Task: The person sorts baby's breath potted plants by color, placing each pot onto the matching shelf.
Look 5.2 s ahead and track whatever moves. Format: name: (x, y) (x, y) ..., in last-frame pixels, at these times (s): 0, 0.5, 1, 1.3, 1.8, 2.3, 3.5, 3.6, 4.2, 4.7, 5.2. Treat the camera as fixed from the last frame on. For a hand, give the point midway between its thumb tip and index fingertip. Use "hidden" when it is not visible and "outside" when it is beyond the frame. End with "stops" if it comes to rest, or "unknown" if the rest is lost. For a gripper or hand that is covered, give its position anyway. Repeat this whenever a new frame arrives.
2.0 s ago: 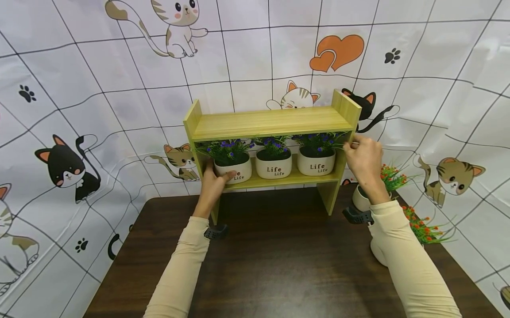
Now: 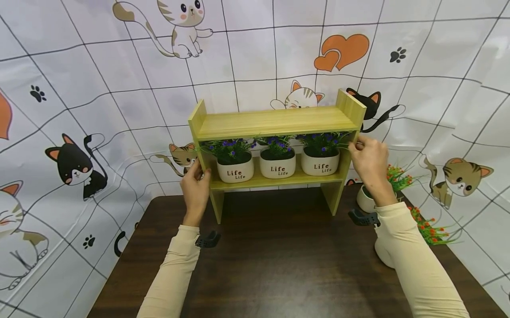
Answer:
white pot with orange flowers: (395, 245) (395, 245) (395, 245) (395, 245) (395, 245) (395, 245) (406, 246) (406, 246) (396, 237) (387, 225) (375, 210)
right hand: (346, 140) (369, 146) (431, 168) (454, 185) (447, 211) (420, 236) (410, 264) (413, 264) (395, 230) (383, 225) (372, 212)

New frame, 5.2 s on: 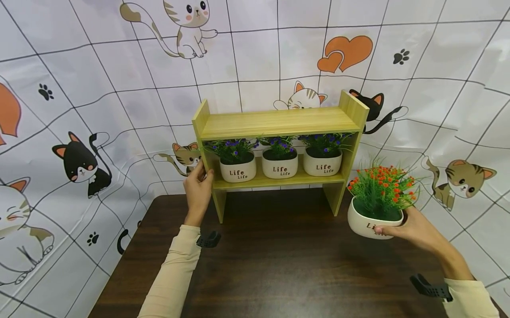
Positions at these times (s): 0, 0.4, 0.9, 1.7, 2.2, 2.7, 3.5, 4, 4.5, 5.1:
white pot with orange flowers: (377, 209) (367, 197) (347, 182) (319, 158) (304, 142) (286, 123) (265, 100) (256, 95) (254, 100) (255, 99)
right hand: (374, 213) (364, 203) (350, 195) (319, 165) (306, 152) (289, 126) (271, 103) (262, 97) (258, 104) (260, 103)

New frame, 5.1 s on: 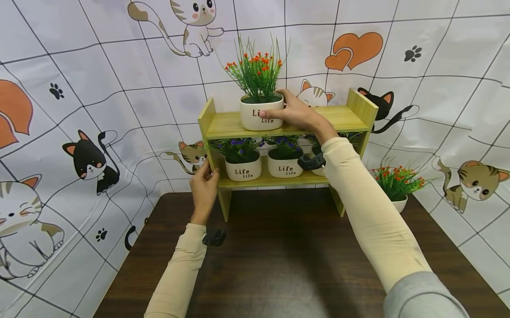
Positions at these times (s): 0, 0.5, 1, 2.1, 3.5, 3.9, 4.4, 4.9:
right hand: (266, 102) (267, 99) (278, 90) (316, 101) (385, 146) (404, 169) (409, 191) (406, 195)

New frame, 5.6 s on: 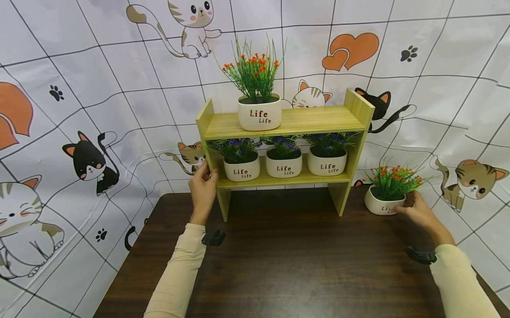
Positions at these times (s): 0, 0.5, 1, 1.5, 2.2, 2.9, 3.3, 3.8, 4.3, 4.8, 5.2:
white pot with orange flowers: (386, 194) (385, 199) (386, 202) (386, 203) (388, 201) (398, 185) (403, 173) (403, 162) (394, 149) (382, 136) (369, 125)
right hand: (389, 193) (385, 205) (381, 198) (381, 197) (385, 201) (395, 188) (400, 177) (401, 166) (393, 154) (380, 140) (367, 133)

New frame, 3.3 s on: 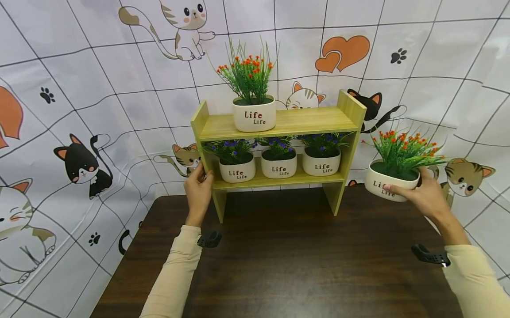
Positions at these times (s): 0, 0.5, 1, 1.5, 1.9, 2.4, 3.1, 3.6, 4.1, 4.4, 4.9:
white pot with orange flowers: (394, 172) (394, 161) (385, 148) (374, 136) (361, 124) (346, 114) (330, 100) (317, 94) (309, 95) stops
right hand: (392, 176) (393, 165) (385, 153) (373, 140) (359, 134) (346, 123) (330, 107) (320, 98) (313, 98) stops

